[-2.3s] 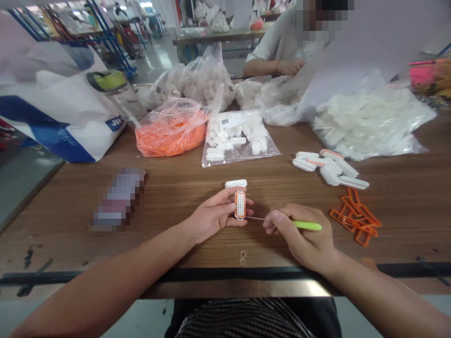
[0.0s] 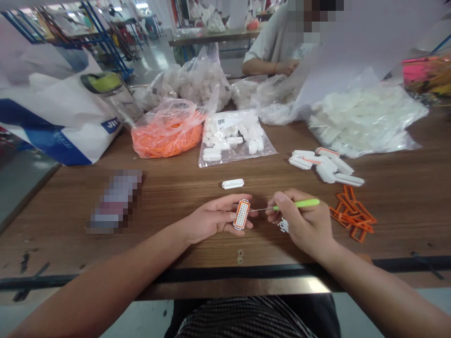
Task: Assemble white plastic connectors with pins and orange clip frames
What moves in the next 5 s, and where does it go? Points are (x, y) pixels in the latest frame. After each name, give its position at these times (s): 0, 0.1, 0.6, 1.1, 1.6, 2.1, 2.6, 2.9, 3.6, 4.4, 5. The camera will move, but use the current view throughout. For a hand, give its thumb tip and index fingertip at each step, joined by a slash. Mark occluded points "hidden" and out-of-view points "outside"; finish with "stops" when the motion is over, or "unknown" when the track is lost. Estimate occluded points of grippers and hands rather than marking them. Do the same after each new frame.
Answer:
green-handled pick tool: (295, 205) (299, 203) (296, 208) (310, 212) (296, 214) (301, 209) (297, 222) (301, 219) (295, 227) (289, 230) (290, 230)
left hand: (238, 217)/(251, 199) (238, 219)/(251, 199) (239, 220)/(252, 197) (241, 223)/(252, 195) (244, 228)/(254, 198) (243, 227)/(255, 199) (242, 221)/(254, 200) (242, 217)/(252, 199) (240, 212)/(248, 197) stops
right hand: (276, 194)/(270, 208) (279, 192)/(272, 207) (275, 200)/(269, 213) (287, 199)/(276, 212) (275, 204)/(270, 220) (279, 199)/(272, 211) (276, 207)/(268, 220) (278, 207)/(270, 221) (273, 217)/(267, 231) (268, 217)/(264, 235) (268, 219)/(264, 233)

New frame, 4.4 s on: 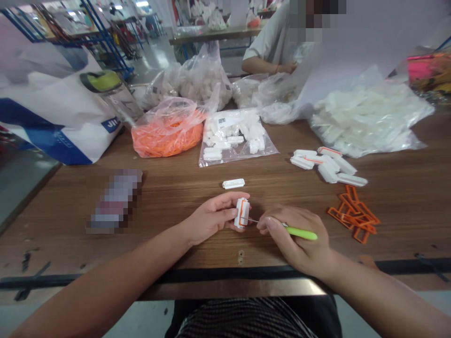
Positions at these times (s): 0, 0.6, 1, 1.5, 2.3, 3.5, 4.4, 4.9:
green-handled pick tool: (291, 231) (292, 232) (293, 232) (295, 232) (295, 230) (283, 260) (290, 181) (272, 183)
right hand: (269, 218)/(266, 236) (270, 220)/(265, 234) (272, 220)/(266, 234) (272, 219)/(267, 232) (274, 216)/(266, 229) (265, 241)/(257, 252) (282, 181)/(277, 179) (263, 203)/(264, 201)

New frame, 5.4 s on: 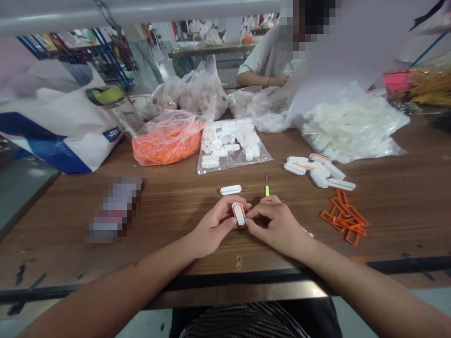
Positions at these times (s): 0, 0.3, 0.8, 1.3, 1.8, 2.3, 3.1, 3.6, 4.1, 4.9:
white connector with orange frame: (239, 214) (240, 217) (241, 213) (258, 198) (300, 174) stops
white perforated connector housing: hidden hidden hidden hidden hidden hidden (248, 216) (241, 222) (245, 224) (240, 221)
left hand: (241, 219)/(245, 205) (241, 221)/(249, 210) (240, 220)/(248, 198) (243, 226)/(247, 198) (246, 234)/(258, 224) (244, 232)/(254, 228) (244, 229)/(243, 201) (237, 223)/(239, 220) (234, 224)/(245, 210) (240, 227)/(241, 221)
right hand: (247, 219)/(246, 226) (244, 217)/(247, 225) (241, 220)/(236, 212) (259, 204)/(264, 205) (294, 159)/(296, 163) (233, 149)/(233, 146) (254, 218)/(248, 214) (251, 224)/(248, 220) (256, 222)/(255, 222) (307, 226)/(302, 232)

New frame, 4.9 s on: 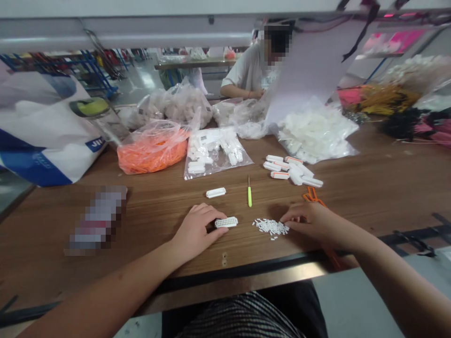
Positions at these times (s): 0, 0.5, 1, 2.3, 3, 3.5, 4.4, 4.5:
right hand: (285, 221)/(282, 227) (283, 217)/(279, 223) (290, 220)/(293, 230) (293, 224)/(298, 237) (245, 218)/(247, 226) (227, 222)/(229, 228) (233, 225)/(235, 229) (261, 211)/(258, 216)

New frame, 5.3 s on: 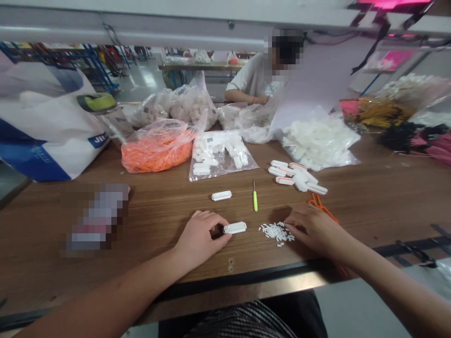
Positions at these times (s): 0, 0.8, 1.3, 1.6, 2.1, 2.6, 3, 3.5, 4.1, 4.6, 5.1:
right hand: (287, 222)/(289, 231) (285, 217)/(294, 226) (286, 217)/(284, 222) (286, 218)/(287, 226) (287, 218)/(290, 226) (287, 219)/(289, 226) (287, 214)/(290, 222) (247, 217)/(250, 225) (232, 226)/(234, 232) (232, 228)/(234, 234) (236, 230)/(234, 236)

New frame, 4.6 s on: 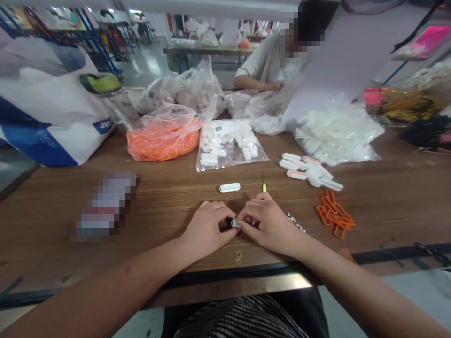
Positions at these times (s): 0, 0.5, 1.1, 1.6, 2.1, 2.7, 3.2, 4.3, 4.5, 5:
right hand: (239, 220)/(241, 227) (244, 223)/(242, 228) (285, 208)/(284, 216) (292, 212)/(293, 222) (292, 209)/(293, 217) (293, 206)/(291, 212) (290, 207)/(291, 213) (241, 221)/(243, 228) (241, 227)/(243, 233) (298, 215)/(302, 225)

